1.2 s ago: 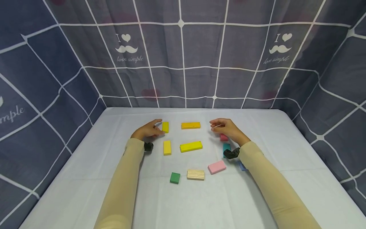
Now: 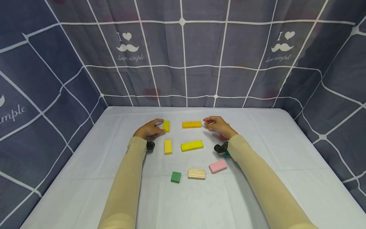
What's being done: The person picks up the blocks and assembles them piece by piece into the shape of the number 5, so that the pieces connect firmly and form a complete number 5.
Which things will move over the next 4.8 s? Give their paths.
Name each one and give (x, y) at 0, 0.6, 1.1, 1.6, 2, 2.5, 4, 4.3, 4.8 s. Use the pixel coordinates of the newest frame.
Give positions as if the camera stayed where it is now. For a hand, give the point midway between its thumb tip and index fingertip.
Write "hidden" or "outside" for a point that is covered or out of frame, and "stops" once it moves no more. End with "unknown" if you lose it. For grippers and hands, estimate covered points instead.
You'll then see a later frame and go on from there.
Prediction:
short yellow block: (166, 127) (166, 127) (166, 127) (166, 127) (167, 126) (167, 127) (174, 128) (176, 129) (180, 129)
left hand: (162, 127) (162, 128) (162, 127) (162, 128) (163, 128) (162, 128) (170, 130) (172, 130) (175, 130)

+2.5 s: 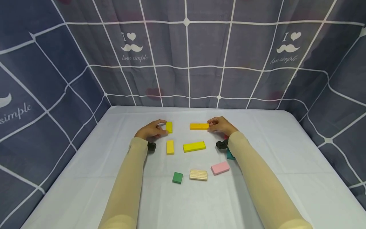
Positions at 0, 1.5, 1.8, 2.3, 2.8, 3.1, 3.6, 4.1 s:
short yellow block: (169, 127) (176, 128) (178, 129) (182, 129) (185, 129) stops
left hand: (165, 128) (172, 130) (174, 131) (178, 131) (181, 130) stops

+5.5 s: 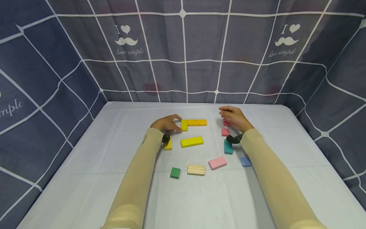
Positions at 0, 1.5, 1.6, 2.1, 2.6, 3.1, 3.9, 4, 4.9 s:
small coral pink square block: (226, 123) (226, 122) (227, 122) (226, 122) (222, 121) (218, 122) (213, 122) (212, 122) (210, 122)
right hand: (219, 111) (229, 123) (229, 123) (228, 122) (224, 122) (220, 121) (214, 121) (214, 122) (212, 122)

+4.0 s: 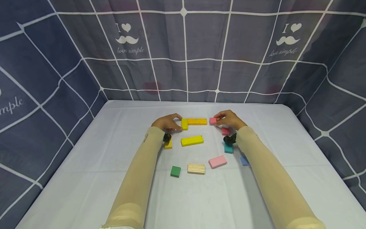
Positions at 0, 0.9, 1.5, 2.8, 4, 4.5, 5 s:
left hand: (180, 125) (181, 126) (180, 125) (175, 119) (168, 136) (163, 140) (162, 143)
right hand: (215, 121) (212, 121) (211, 122) (212, 119) (203, 135) (201, 138) (200, 140)

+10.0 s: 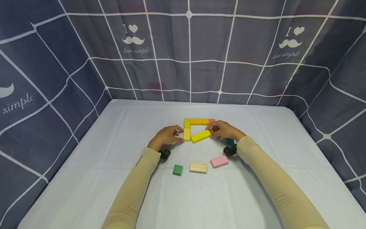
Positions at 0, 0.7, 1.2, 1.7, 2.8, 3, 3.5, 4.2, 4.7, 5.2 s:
right hand: (208, 134) (208, 134) (208, 134) (209, 133) (234, 131) (235, 132) (233, 133) (231, 133) (230, 132) (226, 133)

